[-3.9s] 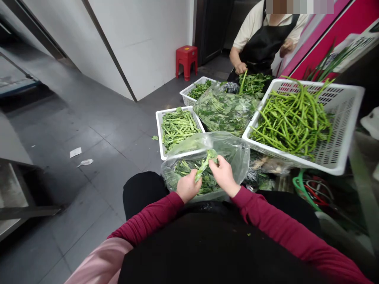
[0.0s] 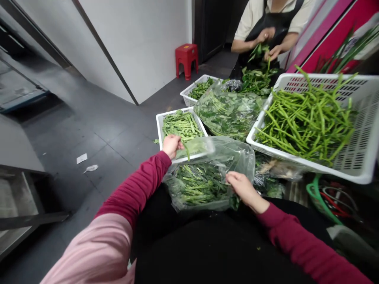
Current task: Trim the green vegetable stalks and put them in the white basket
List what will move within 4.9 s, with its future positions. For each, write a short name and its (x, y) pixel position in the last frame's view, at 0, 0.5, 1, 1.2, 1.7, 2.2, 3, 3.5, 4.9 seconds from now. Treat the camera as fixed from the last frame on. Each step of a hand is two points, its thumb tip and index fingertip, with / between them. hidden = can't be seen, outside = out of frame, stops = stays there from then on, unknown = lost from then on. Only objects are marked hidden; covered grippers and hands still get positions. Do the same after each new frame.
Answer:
thin broccolini stalk: hidden hidden hidden hidden (212, 184) (213, 178) (215, 171) (201, 167) (211, 173)
left hand: (182, 135)/(179, 136) (201, 164)/(200, 164) (195, 177)/(194, 176) (197, 181)/(199, 178) (213, 191)/(211, 188) (214, 192)/(209, 191) (213, 186)/(210, 187) (199, 172)/(205, 177) (209, 181)/(208, 190)
right hand: (225, 177)/(228, 185) (224, 163)/(222, 166) (222, 155)/(222, 152) (215, 172)/(211, 165) (224, 189)/(217, 182) (219, 187)/(216, 186) (220, 174)/(223, 178) (214, 181)/(213, 178) (215, 173)/(216, 175)

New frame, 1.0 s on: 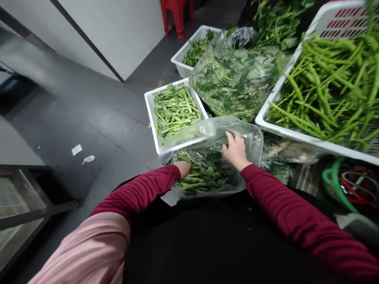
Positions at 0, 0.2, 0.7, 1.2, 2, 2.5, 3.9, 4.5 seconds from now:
thin broccolini stalk: hidden hidden (209, 190) (209, 186) (212, 182) (193, 176) (206, 179) (214, 165)
left hand: (191, 171)/(190, 170) (192, 180)/(194, 176) (210, 198)/(207, 193) (210, 205)/(204, 202) (208, 201)/(205, 198) (189, 183)/(197, 188) (204, 191)/(203, 198) (217, 177)/(210, 182)
right hand: (222, 145)/(222, 139) (212, 170)/(209, 161) (223, 196)/(215, 186) (217, 196)/(214, 192) (218, 189)/(222, 189) (209, 197)/(209, 189) (211, 182)/(213, 181) (221, 160)/(223, 162)

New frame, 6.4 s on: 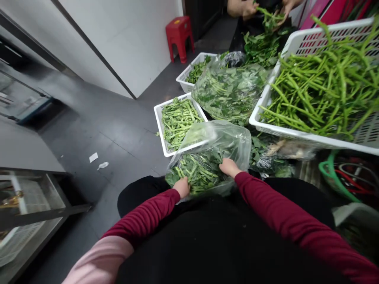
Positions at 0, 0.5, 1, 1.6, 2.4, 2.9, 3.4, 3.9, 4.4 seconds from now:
thin broccolini stalk: hidden (177, 162) (185, 159) (190, 169) (199, 170) (193, 166) (179, 158) (169, 158) (185, 163)
thick broccolini stalk: hidden (191, 162) (204, 162) (206, 165) (200, 179) (204, 167) (192, 155) (185, 153) (202, 159)
left hand: (188, 188)/(188, 184) (186, 174)/(184, 170) (200, 168)/(198, 169) (198, 170)/(211, 176) (216, 197)/(218, 187) (202, 179)/(198, 169) (195, 165)/(193, 165) (183, 161)/(186, 164) (200, 172)/(199, 168)
right hand: (220, 166)/(220, 164) (211, 170)/(211, 167) (206, 181)/(207, 181) (215, 162)/(215, 161) (198, 180)/(200, 183) (216, 165)/(220, 166) (199, 196)/(196, 196) (227, 168)/(227, 155) (201, 165)/(207, 164)

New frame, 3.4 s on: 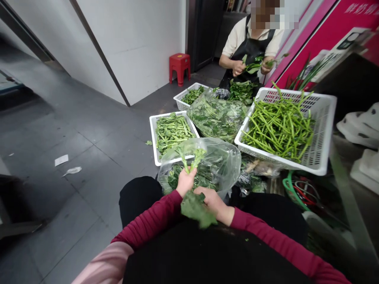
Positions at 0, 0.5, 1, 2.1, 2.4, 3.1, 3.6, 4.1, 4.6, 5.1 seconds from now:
thin broccolini stalk: (184, 162) (174, 162) (190, 167) (198, 170) (186, 163) (205, 182) (199, 176) (197, 174) (200, 176) hidden
thick broccolini stalk: (196, 160) (189, 159) (205, 164) (209, 167) (202, 161) (219, 183) (215, 179) (211, 171) (216, 176) (212, 182)
left hand: (199, 168)/(195, 170) (188, 165)/(188, 168) (203, 175)/(201, 172) (205, 180)/(203, 175) (198, 169)/(201, 172) (212, 194)/(216, 187) (205, 183)/(212, 190) (203, 177)/(208, 183) (207, 184)/(212, 191) (215, 203)/(212, 202)
right hand: (201, 197)/(199, 197) (219, 179)/(219, 167) (205, 168)/(209, 169) (213, 166)/(215, 167) (206, 180)/(205, 180) (218, 179)/(216, 178) (218, 175)/(221, 174) (222, 168)/(223, 164) (220, 176)/(222, 176) (211, 190)/(212, 195)

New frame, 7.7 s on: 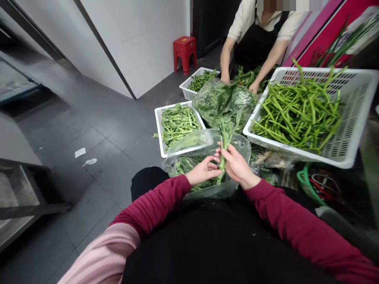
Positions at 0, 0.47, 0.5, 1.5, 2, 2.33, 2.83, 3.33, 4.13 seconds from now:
long leafy broccolini stalk: (224, 148) (171, 131) (171, 130) (174, 130) (179, 131) (178, 131) (180, 131) (180, 130) (204, 135)
left hand: (220, 174)/(218, 164) (182, 157)/(181, 155) (182, 156)/(182, 154) (186, 151)/(186, 149) (189, 151)/(189, 150) (189, 150)/(189, 149) (190, 150)/(190, 149) (190, 149)/(190, 148) (214, 159)/(213, 161)
right hand: (221, 151)/(218, 144) (215, 174)/(216, 175) (215, 175)/(217, 176) unknown

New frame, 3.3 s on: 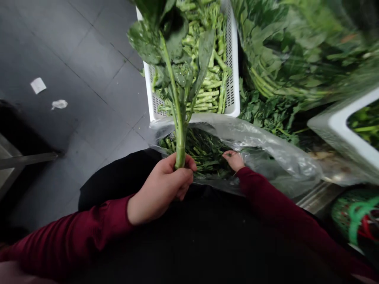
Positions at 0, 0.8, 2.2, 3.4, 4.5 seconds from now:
long leafy broccolini stalk: (177, 103) (257, 173) (261, 177) (218, 252) (256, 228)
left hand: (195, 175)/(196, 170) (252, 243)/(244, 224) (236, 204)/(225, 192) (207, 256)/(205, 259) outside

